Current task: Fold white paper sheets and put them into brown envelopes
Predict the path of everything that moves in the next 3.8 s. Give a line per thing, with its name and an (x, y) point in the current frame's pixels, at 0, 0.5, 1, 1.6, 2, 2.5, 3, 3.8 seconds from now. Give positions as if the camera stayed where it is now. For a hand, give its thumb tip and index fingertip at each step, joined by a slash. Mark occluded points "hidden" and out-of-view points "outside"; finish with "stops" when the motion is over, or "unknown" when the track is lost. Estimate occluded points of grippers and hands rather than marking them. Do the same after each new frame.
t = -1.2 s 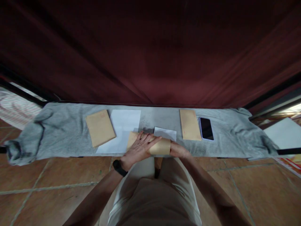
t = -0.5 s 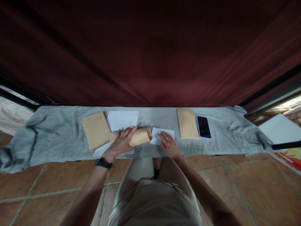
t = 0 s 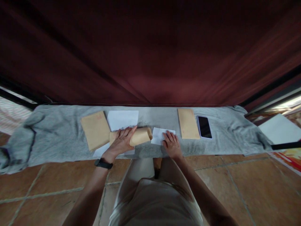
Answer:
brown envelope: (131, 137) (130, 139) (130, 140) (132, 140) (132, 138) (135, 137) (140, 139) (145, 140)
left hand: (133, 146)/(136, 127) (131, 148)/(135, 130) (131, 149)/(135, 130) (134, 149)/(137, 130) (134, 147)/(138, 129) (137, 147)/(141, 129) (142, 149)/(146, 130) (146, 150)/(151, 132)
right hand: (164, 142)/(164, 134) (169, 140)/(175, 135) (172, 138)/(173, 138) (174, 137)/(172, 137) (174, 139)/(170, 138) (170, 138)/(173, 144) (163, 138)/(163, 142) (161, 140)/(159, 143)

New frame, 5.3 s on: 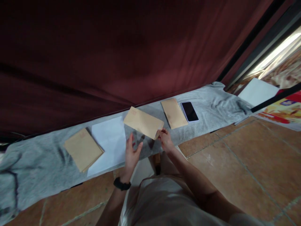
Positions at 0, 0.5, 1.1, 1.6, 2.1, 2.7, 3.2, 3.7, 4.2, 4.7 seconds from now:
left hand: (142, 143)/(133, 134) (153, 140)/(147, 134) (147, 142)/(140, 135) (144, 145)/(140, 136) (153, 144)/(153, 134) (151, 133)/(151, 125) (147, 122)/(146, 115) (144, 132)/(144, 125) (149, 146)/(148, 138) (148, 145)/(148, 138)
right hand: (158, 131)/(159, 132) (154, 136)/(156, 136) (159, 137)/(161, 135) (154, 142)/(150, 136) (155, 139)/(150, 135) (151, 140)/(146, 133) (148, 139)/(145, 132) (149, 138)/(145, 132) (148, 134)/(143, 130) (154, 133)/(150, 130)

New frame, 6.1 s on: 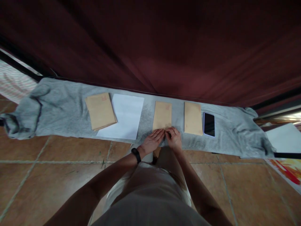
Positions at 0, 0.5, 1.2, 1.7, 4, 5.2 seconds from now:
left hand: (158, 141)/(165, 135) (158, 141)/(163, 135) (153, 140)/(159, 134) (156, 141)/(160, 132) (157, 130)/(156, 125) (164, 144)/(165, 135)
right hand: (167, 133)/(165, 131) (162, 140)/(160, 132) (165, 140)/(165, 132) (161, 141)/(161, 132) unknown

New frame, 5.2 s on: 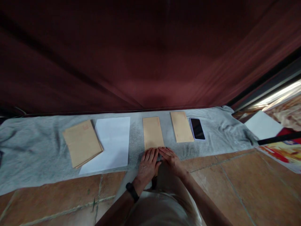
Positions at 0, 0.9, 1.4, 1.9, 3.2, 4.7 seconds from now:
left hand: (159, 161)/(159, 151) (161, 162)/(161, 151) (163, 162)/(161, 151) (161, 161)/(162, 150) (161, 133)/(159, 124) (155, 157)/(158, 150)
right hand: (163, 159)/(157, 151) (151, 135)/(146, 130) (153, 142)/(148, 135) (155, 128)/(153, 122) (161, 160)/(156, 151) (165, 150)/(165, 145)

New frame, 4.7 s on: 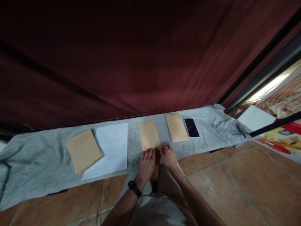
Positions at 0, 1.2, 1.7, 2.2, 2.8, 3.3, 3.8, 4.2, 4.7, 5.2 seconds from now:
left hand: (153, 158)/(155, 151) (148, 148)/(144, 153) (149, 152)/(148, 158) (145, 155)/(143, 157) (154, 165)/(153, 155) (151, 168)/(152, 154) (154, 167)/(151, 155) (157, 166)/(156, 153) (154, 169)/(152, 155) (150, 168)/(151, 154)
right hand: (162, 150)/(161, 146) (156, 148)/(157, 148) (153, 163)/(150, 154) (155, 163)/(153, 153) (159, 164)/(157, 153) (153, 164)/(151, 154) (159, 163)/(156, 153) (159, 163)/(156, 154) (161, 162)/(159, 152) (154, 164)/(151, 154)

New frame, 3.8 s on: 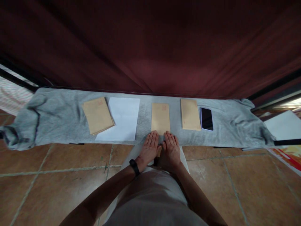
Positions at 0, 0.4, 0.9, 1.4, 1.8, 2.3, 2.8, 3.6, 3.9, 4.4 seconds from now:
left hand: (159, 145)/(159, 134) (162, 146)/(164, 135) (159, 147)/(160, 135) (155, 145)/(158, 134) (157, 145)/(156, 133) (156, 144)/(154, 132) (155, 142)/(159, 131) (168, 125)/(167, 116) (167, 118)/(166, 111) (164, 121)/(169, 116)
right hand: (165, 143)/(164, 134) (165, 144)/(164, 135) (167, 143)/(167, 134) (160, 143)/(159, 134) (166, 142)/(165, 133) (166, 141)/(164, 133) (159, 143)/(156, 135) stops

